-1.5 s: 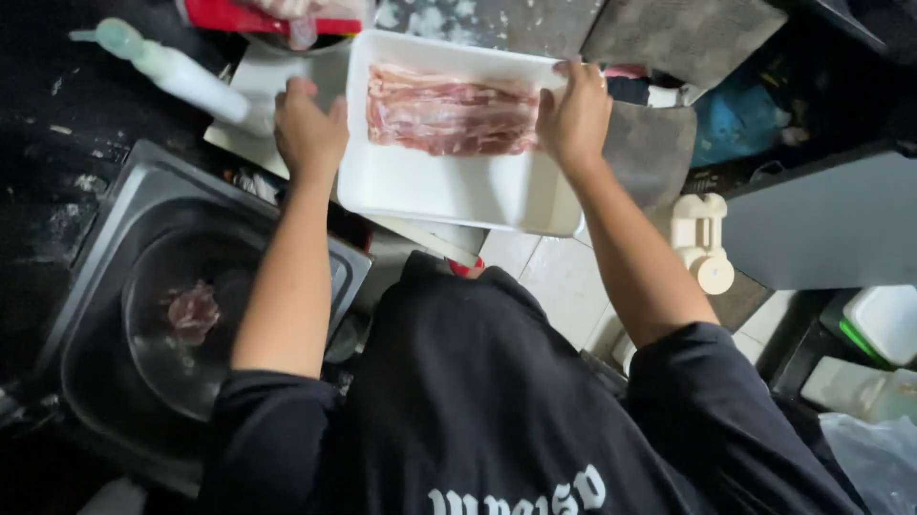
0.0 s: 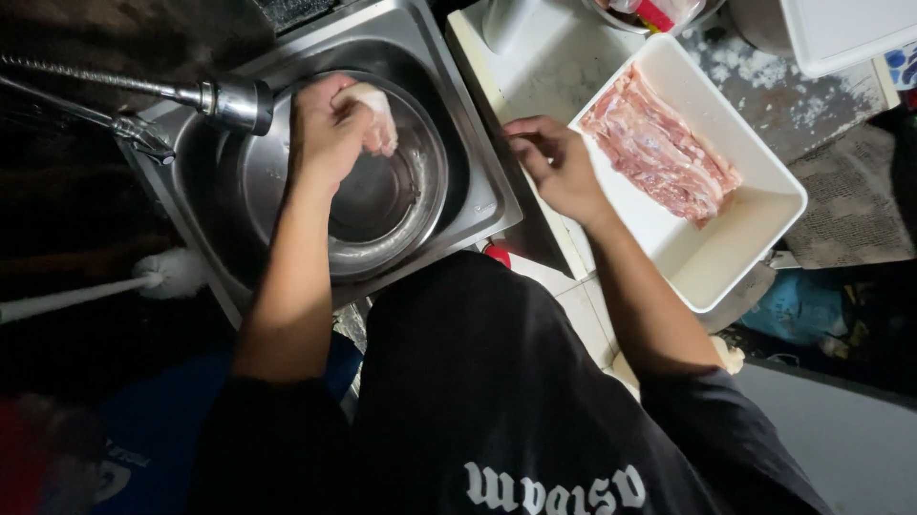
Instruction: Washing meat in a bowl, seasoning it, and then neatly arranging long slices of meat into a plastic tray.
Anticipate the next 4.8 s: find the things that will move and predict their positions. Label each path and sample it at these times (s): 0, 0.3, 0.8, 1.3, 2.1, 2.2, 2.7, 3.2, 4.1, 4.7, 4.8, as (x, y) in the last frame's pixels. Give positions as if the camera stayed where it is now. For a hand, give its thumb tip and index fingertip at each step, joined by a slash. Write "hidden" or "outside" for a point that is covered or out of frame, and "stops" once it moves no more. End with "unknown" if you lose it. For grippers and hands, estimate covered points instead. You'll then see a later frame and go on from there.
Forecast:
long pork belly slice: (372, 114) (418, 88) (369, 97) (662, 125) (672, 128) (681, 129) (658, 140) stops
flexible faucet spray head: (239, 104) (239, 104) (239, 104) (239, 104) (239, 104) (239, 104) (252, 106) (278, 110) (240, 120) (236, 65) (248, 65)
left hand: (362, 116)/(365, 109) (391, 83)/(413, 87) (307, 47)/(311, 40) (602, 46)/(595, 45) (374, 145)/(375, 140) (275, 173)/(263, 172) (175, 165)/(198, 152) (306, 167)/(311, 167) (222, 127)/(163, 96) (255, 61)/(239, 57) (257, 59)/(252, 56)
right hand: (519, 144)/(507, 132) (489, 164)/(481, 128) (475, 153)/(469, 136) (785, 158)/(781, 162) (641, 161)/(630, 136) (598, 117)/(590, 105) (267, 73)/(270, 103) (312, 86)/(307, 114) (371, 133)/(366, 139) (426, 118)/(428, 124) (426, 111)/(426, 123)

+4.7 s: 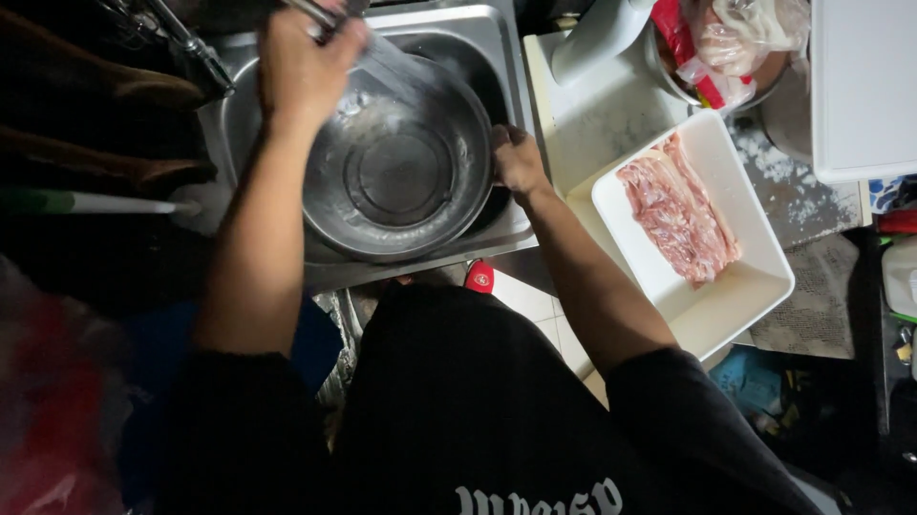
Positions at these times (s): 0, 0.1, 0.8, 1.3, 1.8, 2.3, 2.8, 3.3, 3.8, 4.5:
stainless steel bowl: (394, 160) (395, 155) (387, 150) (407, 116) (410, 147) (392, 123) (401, 115) (413, 94) (390, 151) (432, 105)
flexible faucet spray head: (338, 26) (354, 29) (354, 90) (342, 107) (339, 38) (339, 107) (335, 51) (367, 100) (387, 81) (365, 72)
left hand: (365, 28)/(350, 20) (373, 27)/(366, 23) (368, 84)/(366, 71) (358, 109)/(352, 94) (357, 36)/(345, 13) (370, 102)/(370, 90) (369, 53)/(360, 39) (386, 91)/(381, 82) (402, 69)/(399, 59) (270, 104)/(281, 109)
right hand: (492, 126)/(486, 132) (493, 120)/(487, 131) (472, 140)/(475, 132) (472, 121)/(492, 150) (492, 108)/(518, 138) (471, 101)/(495, 135) (473, 119)/(501, 158) (472, 135)/(503, 173) (501, 129)/(517, 158) (503, 121)/(518, 156)

